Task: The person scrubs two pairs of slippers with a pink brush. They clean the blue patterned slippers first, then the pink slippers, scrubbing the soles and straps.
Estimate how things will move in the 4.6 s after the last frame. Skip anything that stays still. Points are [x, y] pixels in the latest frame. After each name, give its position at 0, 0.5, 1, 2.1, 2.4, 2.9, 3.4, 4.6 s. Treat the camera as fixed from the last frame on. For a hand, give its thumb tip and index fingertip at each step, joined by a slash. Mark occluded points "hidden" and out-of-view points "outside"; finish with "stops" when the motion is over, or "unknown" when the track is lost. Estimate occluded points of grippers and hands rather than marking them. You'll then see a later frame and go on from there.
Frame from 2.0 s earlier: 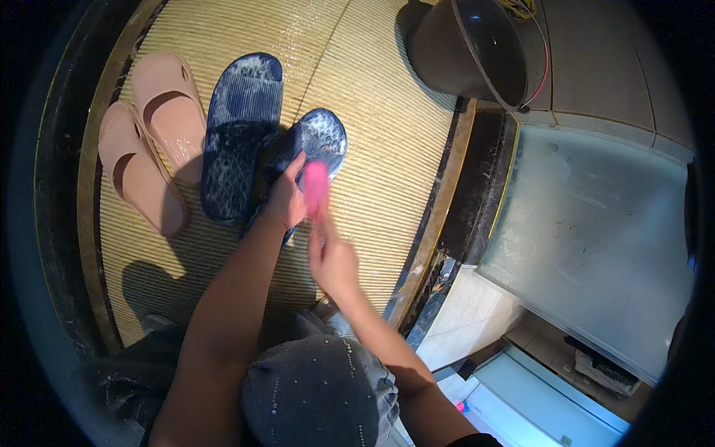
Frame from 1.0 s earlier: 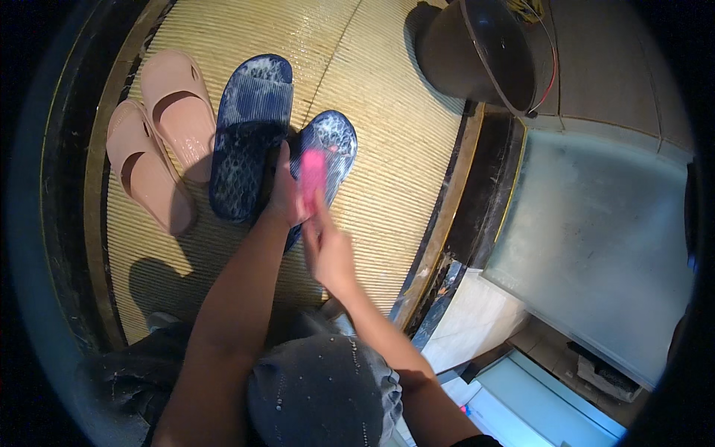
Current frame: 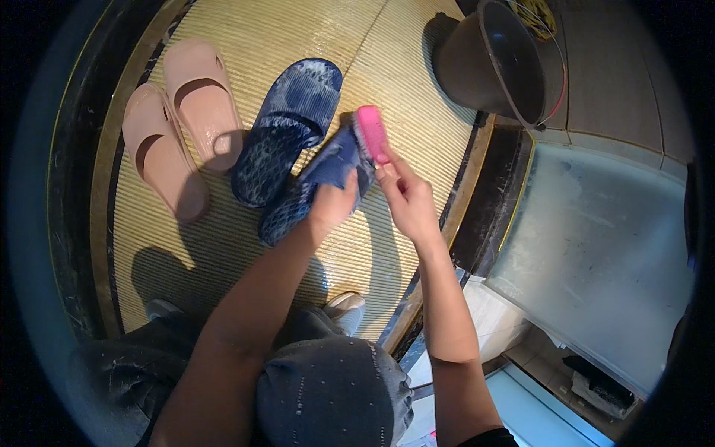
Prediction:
pink scrub brush: [378, 145] [339, 198] [394, 234] [349, 264] [360, 223] [332, 245] [345, 208] [360, 119]
blue patterned slipper: [318, 181] [330, 181] [357, 156] [352, 179] [353, 174] [355, 171] [357, 171] [360, 158]
left hand: [356, 170]/[354, 163] [364, 182]/[361, 172] [368, 181]/[366, 182] [360, 168]/[373, 138] [362, 164]/[376, 139] [362, 170]/[376, 136] [364, 166]/[381, 134] [329, 168]/[342, 136]
right hand: [378, 175]/[386, 150] [361, 234]/[352, 200] [376, 269]/[394, 242] [348, 286]/[356, 261] [353, 247]/[365, 225] [327, 271]/[337, 250] [334, 207]/[347, 184] [344, 182]/[352, 165]

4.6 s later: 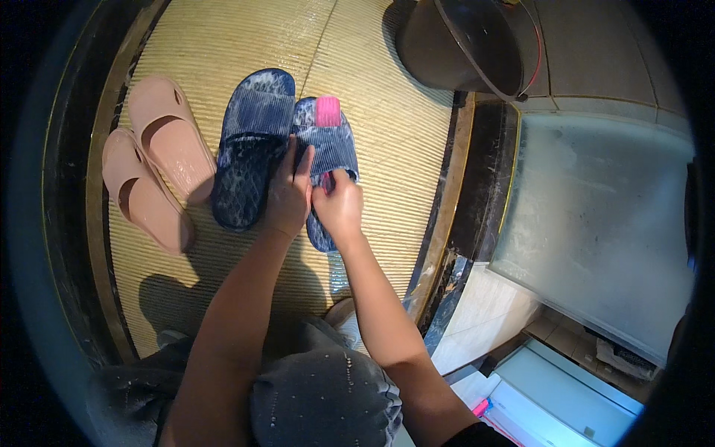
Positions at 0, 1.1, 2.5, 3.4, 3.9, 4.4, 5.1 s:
pink scrub brush: [327, 123] [316, 122] [346, 212] [311, 208] [322, 193] [324, 185] [329, 158]
blue patterned slipper: [327, 165] [333, 166] [407, 174] stops
blue patterned slipper: [251, 145] [251, 145] [292, 166] [295, 164] stops
left hand: [305, 178]/[311, 144] [320, 205]/[312, 145] [310, 149]/[315, 163] [301, 149]/[302, 168] [302, 149]/[304, 169] [305, 148]/[307, 166] [302, 143]/[306, 155]
right hand: [322, 189]/[327, 171] [323, 194]/[326, 170] [344, 252]/[356, 224] [311, 251]/[320, 218] [315, 235]/[327, 202] [320, 221]/[328, 196] [325, 187]/[331, 164]

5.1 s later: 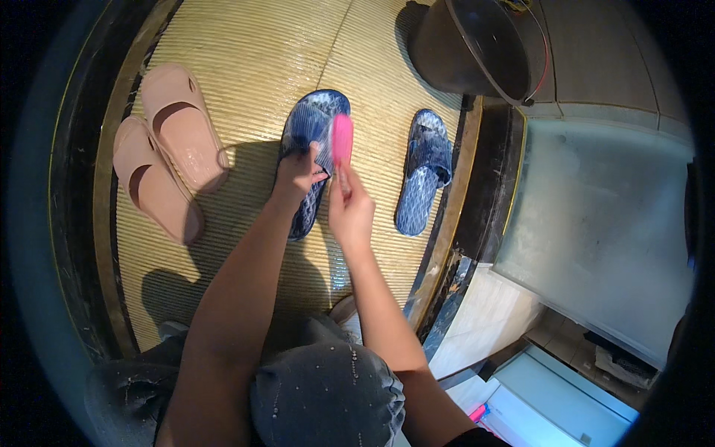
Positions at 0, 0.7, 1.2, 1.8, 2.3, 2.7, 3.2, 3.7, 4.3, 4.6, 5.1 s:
pink scrub brush: [342, 153] [342, 138] [341, 169] [345, 166] [337, 171] [324, 192] [321, 194] [315, 200] [326, 170] [343, 158] [347, 191]
blue patterned slipper: [311, 160] [311, 161] [312, 167] [319, 183] [324, 184] [323, 184] [325, 184] [321, 183] [321, 184] [329, 183] [333, 194]
left hand: [315, 138]/[318, 151] [309, 134]/[327, 158] [318, 151]/[321, 169] [310, 150]/[331, 165] [308, 154]/[328, 171] [306, 152]/[332, 163] [300, 148]/[330, 163] [290, 148]/[324, 157] [303, 154]/[328, 167] [350, 174]/[346, 188] [360, 191]/[354, 190]
right hand: [337, 181]/[344, 159] [336, 169]/[345, 146] [337, 204]/[346, 176] [342, 204]/[348, 176] [334, 202]/[342, 175] [322, 230]/[329, 199] [319, 232]/[326, 202] [317, 238]/[321, 209] [325, 204]/[329, 177] [355, 198]/[350, 165] [382, 224]/[366, 196]

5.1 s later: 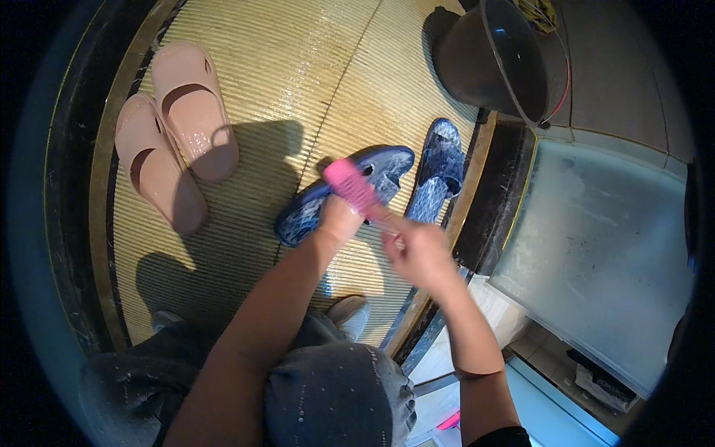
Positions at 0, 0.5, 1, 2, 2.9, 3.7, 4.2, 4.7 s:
pink scrub brush: [361, 194] [403, 184] [425, 189] [389, 161] [354, 205] [346, 235] [392, 109] [350, 237]
blue patterned slipper: [342, 193] [351, 200] [349, 201] [325, 183] [338, 175] [341, 176] [342, 177] [348, 176]
left hand: [370, 193]/[364, 191] [381, 202]/[374, 198] [384, 206]/[377, 196] [357, 184]/[333, 190] [345, 144]/[349, 159] [352, 151]/[354, 166] [349, 151]/[354, 166] [370, 162]/[369, 166]
right hand: [393, 231]/[380, 201] [413, 224]/[411, 191] [422, 232]/[430, 199] [387, 183]/[399, 165] [348, 238]/[364, 213] [344, 263]/[359, 239] [402, 131]/[399, 120] [347, 263]/[360, 244]

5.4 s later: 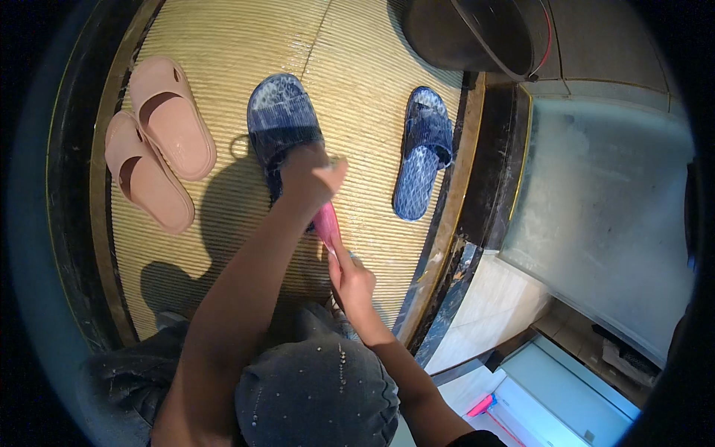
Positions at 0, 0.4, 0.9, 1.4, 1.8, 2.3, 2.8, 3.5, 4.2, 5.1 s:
pink scrub brush: [328, 227] [318, 206] [299, 129] [311, 168] [324, 137] [322, 131] [304, 181] [297, 192] [306, 219] [340, 156]
blue patterned slipper: [287, 145] [293, 129] [299, 130] [298, 132] [303, 134] [307, 130] [305, 130] [308, 130] [312, 128] [306, 126]
left hand: [345, 156]/[317, 163] [279, 124]/[290, 69] [278, 125]/[287, 78] [285, 126]/[284, 78] [289, 129]/[290, 80] [292, 127]/[288, 79] [301, 124]/[285, 79] [304, 126]/[290, 79] [291, 129]/[290, 82] [296, 153]/[285, 78]
right hand: [335, 260]/[337, 236] [325, 243]/[330, 217] [302, 138]/[308, 118] [314, 197]/[320, 174] [331, 157]/[337, 141] [324, 147]/[331, 128] [307, 209]/[313, 184] [302, 223]/[303, 196] [321, 244]/[317, 224] [333, 187]/[341, 169]

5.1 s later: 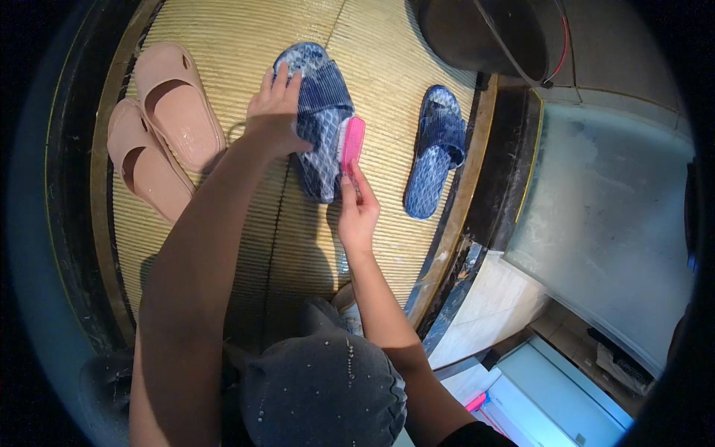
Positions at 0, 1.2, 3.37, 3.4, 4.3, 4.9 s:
pink scrub brush: [351, 153] [353, 162] [330, 199] [334, 210] [350, 212] [350, 206]
blue patterned slipper: [317, 121] [320, 122] [327, 150] [331, 157] [336, 171] [337, 173]
left hand: [305, 149]/[297, 71] [305, 150]/[301, 69] [301, 156]/[308, 107] [299, 164]/[312, 117] [320, 188]/[306, 133] [316, 189]/[306, 134]
right hand: [343, 184]/[351, 166] [350, 189]/[358, 170] [332, 231]/[338, 207] [337, 243]/[344, 219] [346, 241]/[357, 212] [343, 225]/[356, 201]

